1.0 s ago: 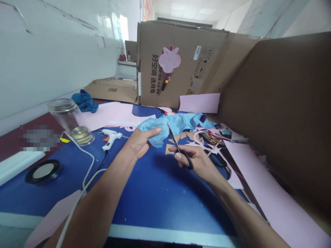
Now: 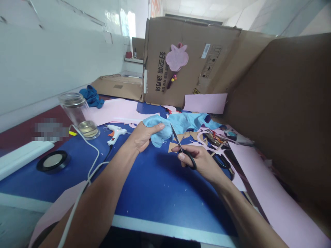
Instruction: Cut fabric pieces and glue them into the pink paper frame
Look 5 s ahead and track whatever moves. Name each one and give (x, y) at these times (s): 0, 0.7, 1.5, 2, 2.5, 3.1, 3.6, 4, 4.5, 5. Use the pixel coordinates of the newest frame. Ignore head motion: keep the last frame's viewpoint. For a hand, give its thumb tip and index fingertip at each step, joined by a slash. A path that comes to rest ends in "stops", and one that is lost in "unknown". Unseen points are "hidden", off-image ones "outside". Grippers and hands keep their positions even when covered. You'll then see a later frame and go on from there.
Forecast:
black-handled scissors: (181, 148) (181, 150) (181, 151) (181, 152) stops
left hand: (168, 125)/(165, 126) (169, 126)/(166, 127) (166, 130)/(162, 129) (167, 131)/(163, 130) (167, 132)/(163, 131) (167, 126)/(162, 133) (168, 126)/(164, 132) stops
right hand: (176, 155)/(172, 153) (176, 156)/(172, 156) (177, 159)/(173, 158) (177, 160)/(173, 158) (177, 160)/(172, 159) (176, 162)/(173, 161) stops

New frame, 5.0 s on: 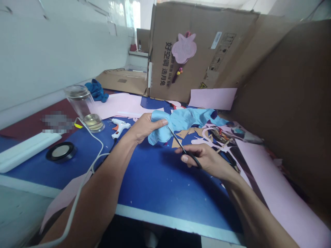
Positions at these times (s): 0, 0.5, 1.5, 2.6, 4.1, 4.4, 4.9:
left hand: (174, 122)/(169, 126) (175, 122)/(169, 126) (172, 124)/(169, 123) (176, 124)/(174, 121) (176, 120)/(175, 121) stops
right hand: (179, 157)/(175, 155) (179, 156)/(175, 155) (180, 154)/(176, 152) (182, 152)/(175, 150) (182, 151)/(176, 149) (182, 149)/(176, 147) (181, 148)/(176, 147)

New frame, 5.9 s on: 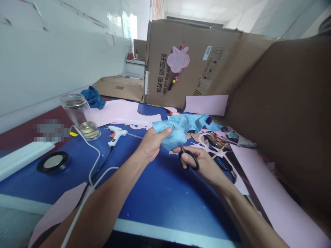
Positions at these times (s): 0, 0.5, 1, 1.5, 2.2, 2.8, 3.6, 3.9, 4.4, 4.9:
left hand: (176, 129)/(176, 126) (175, 128)/(176, 125) (174, 126)/(173, 125) (174, 127)/(173, 127) (175, 128)/(174, 128) (174, 127)/(174, 127) (175, 129)/(174, 130) (175, 129)/(174, 129) (171, 124)/(168, 128) (171, 127)/(167, 131)

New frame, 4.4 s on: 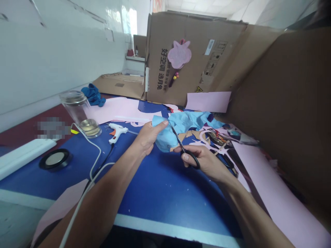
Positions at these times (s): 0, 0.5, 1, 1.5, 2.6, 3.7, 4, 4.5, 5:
left hand: (171, 121)/(169, 125) (172, 123)/(167, 128) (170, 121)/(168, 124) (170, 124)/(167, 126) (168, 124)/(171, 127) (177, 130)/(175, 126) (178, 131)/(176, 126) (178, 131)/(177, 126) (175, 127)/(172, 126)
right hand: (179, 155)/(174, 153) (180, 156)/(175, 156) (179, 156)/(175, 155) (179, 158)/(173, 157) (183, 146)/(182, 156) (181, 148)/(175, 150) (181, 148)/(176, 151) (182, 148)/(179, 154) (181, 151)/(181, 157)

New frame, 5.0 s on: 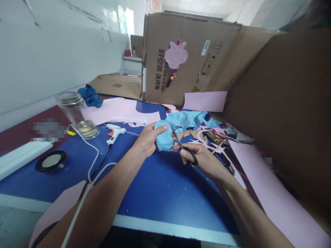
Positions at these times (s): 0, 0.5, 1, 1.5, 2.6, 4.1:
light blue fabric: (179, 121) (179, 122) (178, 123) (177, 123) (176, 124) (173, 125)
left hand: (172, 127)/(169, 126) (171, 128)/(169, 127) (169, 126)/(167, 126) (169, 127)/(165, 126) (170, 134)/(167, 127) (167, 130)/(168, 132)
right hand: (178, 150)/(178, 157) (178, 153)/(174, 154) (178, 155)/(173, 155) (177, 156)/(172, 155) (178, 155)/(174, 156) (178, 159)/(173, 160)

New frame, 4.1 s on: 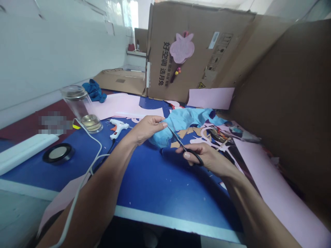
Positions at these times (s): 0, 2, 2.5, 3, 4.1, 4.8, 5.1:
light blue fabric: (177, 121) (186, 116) (187, 115) (187, 114) stops
black-handled scissors: (184, 148) (188, 134) (189, 134) (185, 135) (186, 137) stops
left hand: (171, 125)/(171, 127) (171, 131)/(171, 131) (169, 129)/(169, 130) (166, 123)/(170, 124) (175, 121)/(170, 115) (174, 123)/(171, 117) (174, 122)/(171, 119)
right hand: (181, 154)/(176, 156) (186, 138)/(182, 143) (185, 137)/(180, 139) (181, 140)/(176, 141) (185, 140)/(176, 142) (186, 142)/(179, 146) (186, 142)/(179, 146)

